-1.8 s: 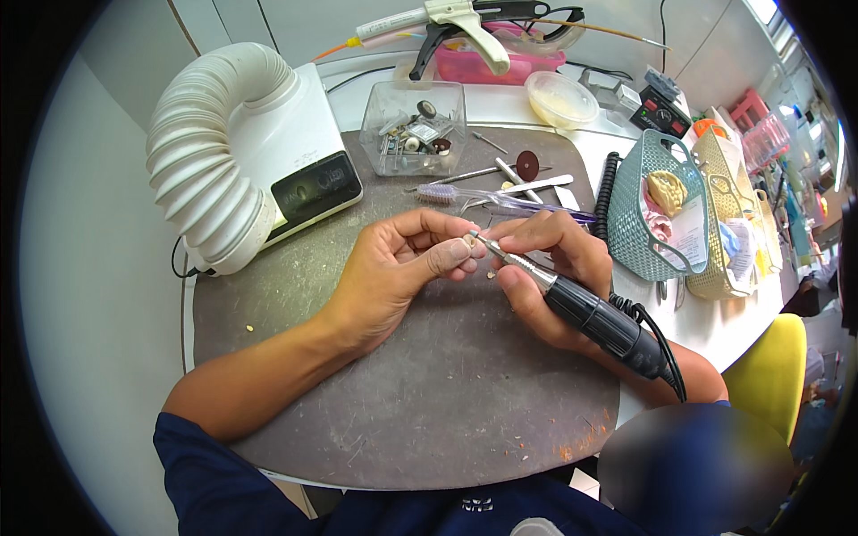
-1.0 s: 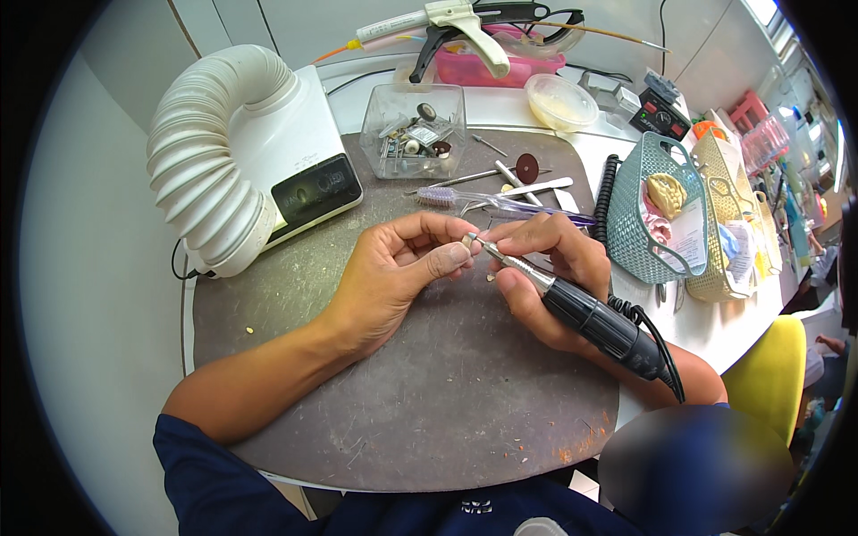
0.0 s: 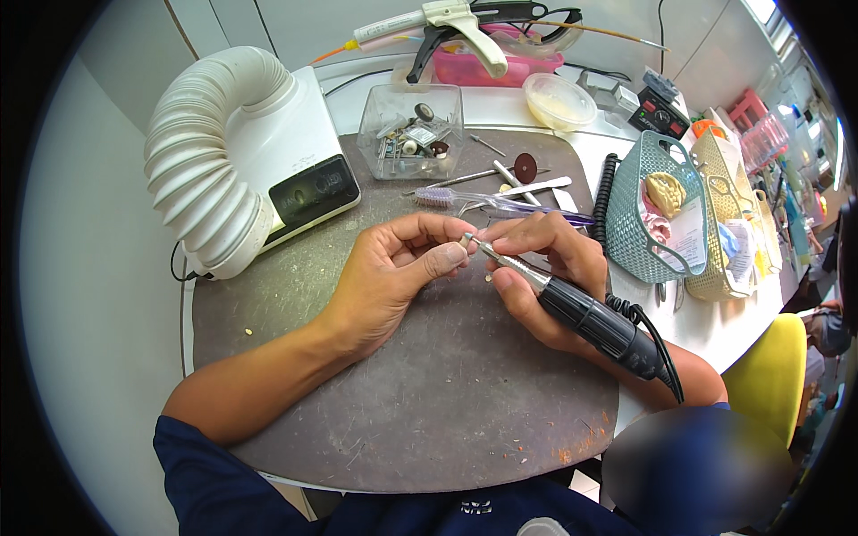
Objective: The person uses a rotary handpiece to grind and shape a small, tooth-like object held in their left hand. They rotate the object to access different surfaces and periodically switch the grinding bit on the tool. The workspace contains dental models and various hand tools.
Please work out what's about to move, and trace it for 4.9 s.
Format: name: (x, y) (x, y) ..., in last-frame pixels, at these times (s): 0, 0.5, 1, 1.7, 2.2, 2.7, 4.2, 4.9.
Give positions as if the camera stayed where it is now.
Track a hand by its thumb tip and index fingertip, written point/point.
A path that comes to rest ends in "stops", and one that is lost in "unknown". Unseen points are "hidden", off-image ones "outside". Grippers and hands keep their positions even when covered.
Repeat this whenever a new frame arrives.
black and silver rotary handpiece: (581, 314) (579, 314) (581, 315) (578, 315) (580, 314) (583, 319) (572, 330) (581, 303)
right hand: (498, 277)/(505, 249) (495, 281)/(501, 252) (497, 279)/(503, 249) (497, 275)/(503, 248) (498, 277)/(504, 250) (498, 282)/(505, 253) (490, 295)/(497, 263) (505, 266)/(511, 237)

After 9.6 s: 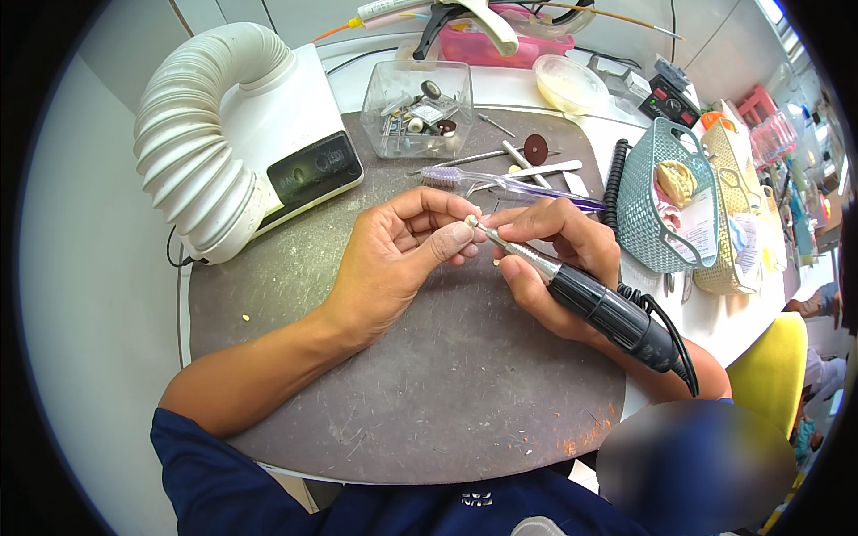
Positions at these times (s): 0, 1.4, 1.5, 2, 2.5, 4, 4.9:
black and silver rotary handpiece: (590, 300) (588, 297) (588, 298) (589, 300) (589, 298) (579, 284) (573, 276)
small tooth-like crown: (471, 220) (470, 222) (470, 222) (471, 222) (471, 221) (479, 251) (478, 250)
thin metal grinding bur: (480, 226) (482, 221) (481, 224) (480, 226) (480, 226) (505, 180) (507, 175)
left hand: (471, 229)/(474, 214) (473, 233)/(474, 216) (473, 234)/(475, 215) (471, 233)/(475, 217) (471, 233)/(474, 215) (467, 258)/(462, 249) (470, 258)/(479, 235)
right hand: (513, 260)/(514, 230) (511, 257)/(512, 228) (510, 258)/(512, 228) (505, 263)/(509, 233) (510, 260)/(513, 229) (498, 252)/(502, 226) (493, 246)/(500, 220)

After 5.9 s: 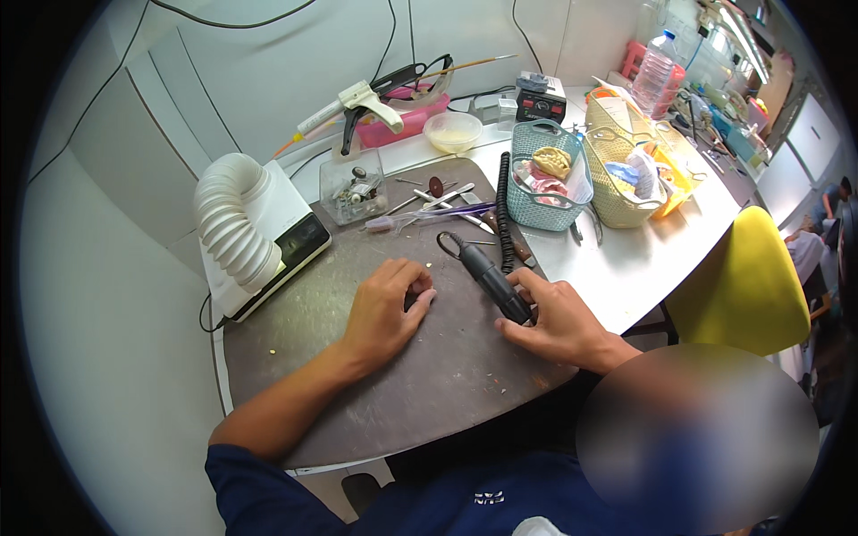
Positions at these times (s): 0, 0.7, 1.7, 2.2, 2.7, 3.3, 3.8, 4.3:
black and silver rotary handpiece: (497, 287) (464, 334) (464, 334) (464, 334) (464, 334) (464, 334) (463, 326) (524, 411)
thin metal grinding bur: hidden hidden (503, 398) (503, 398) (503, 398) (503, 398) (535, 435) (567, 469)
left hand: (427, 295)/(424, 286) (411, 295)/(414, 283) (394, 291)/(392, 283) (396, 294)/(392, 287) (406, 308)/(401, 297) (401, 291)/(400, 286) (399, 280)/(404, 265) (502, 374)/(530, 349)
right hand: (503, 323)/(510, 290) (503, 432)/(488, 399) (477, 465)/(475, 464) (445, 442)/(443, 452) (445, 443)/(445, 456) (443, 458)/(443, 458) (476, 357)/(485, 324) (538, 405)/(510, 393)

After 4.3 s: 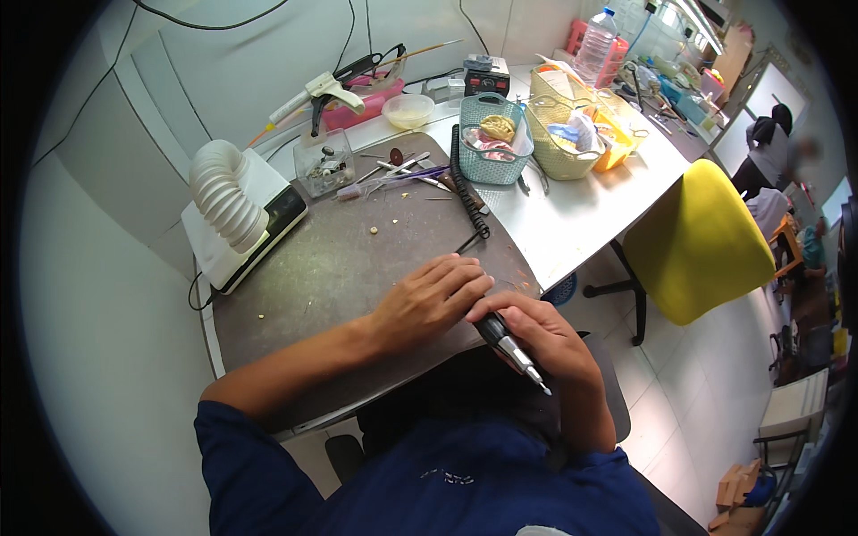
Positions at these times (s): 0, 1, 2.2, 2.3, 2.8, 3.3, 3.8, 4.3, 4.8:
black and silver rotary handpiece: (493, 330) (484, 279) (466, 273) (464, 274) (494, 244) (481, 275) stops
thin metal grinding bur: (546, 389) (490, 216) (398, 204) (398, 204) (398, 204) (398, 204) (398, 204) hidden hidden
clear plastic box of bits: (324, 165) (324, 165) (324, 165) (324, 165) (324, 165) (324, 165) (333, 163) (377, 178) (376, 188)
gray grinding wheel bit: (328, 150) (328, 150) (328, 150) (328, 150) (328, 150) (328, 150) (328, 150) (375, 158) (390, 167)
small clear labeled bur case: hidden (327, 160) (327, 160) (327, 160) (327, 160) (327, 160) (327, 160) (375, 174) (380, 187)
left hand: (470, 305)/(491, 276) (464, 331)/(475, 321) (461, 297)/(466, 283) (460, 293)/(465, 279) (415, 331)/(409, 324) (379, 323)/(371, 311) (366, 312)/(369, 294) (360, 291)/(368, 262) (348, 269)/(342, 216)
right hand: (505, 319)/(478, 313) (478, 290)/(457, 273) (429, 206)/(431, 194) (430, 218)/(433, 203) (482, 259)/(471, 215) (418, 215)/(420, 186) (357, 140)/(366, 144) (413, 155)/(414, 151) (409, 178)/(411, 150)

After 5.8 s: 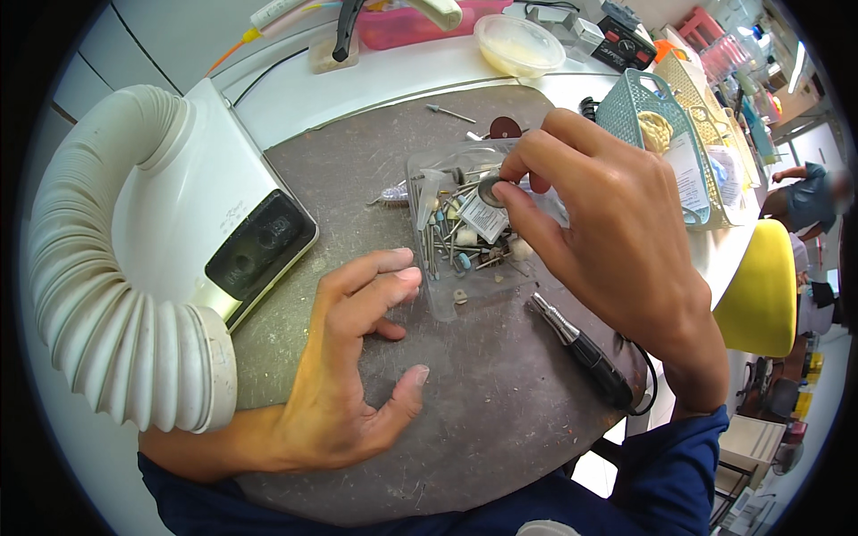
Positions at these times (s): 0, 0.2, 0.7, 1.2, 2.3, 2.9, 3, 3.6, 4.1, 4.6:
left hand: (411, 371)/(404, 269) (414, 371)/(408, 268) (412, 370)/(439, 285) (414, 373)/(448, 300) (425, 376)/(462, 300) (424, 377)/(464, 300) (423, 378)/(462, 301) (424, 379)/(461, 302) stops
right hand: (526, 191)/(535, 178) (526, 192)/(534, 177) (503, 241)/(467, 210) (502, 253)/(482, 209) (547, 223)/(507, 181) (521, 244)/(516, 236) (535, 240)/(530, 233) (507, 251)/(506, 239) (508, 248)/(501, 234) (485, 245)/(489, 229)

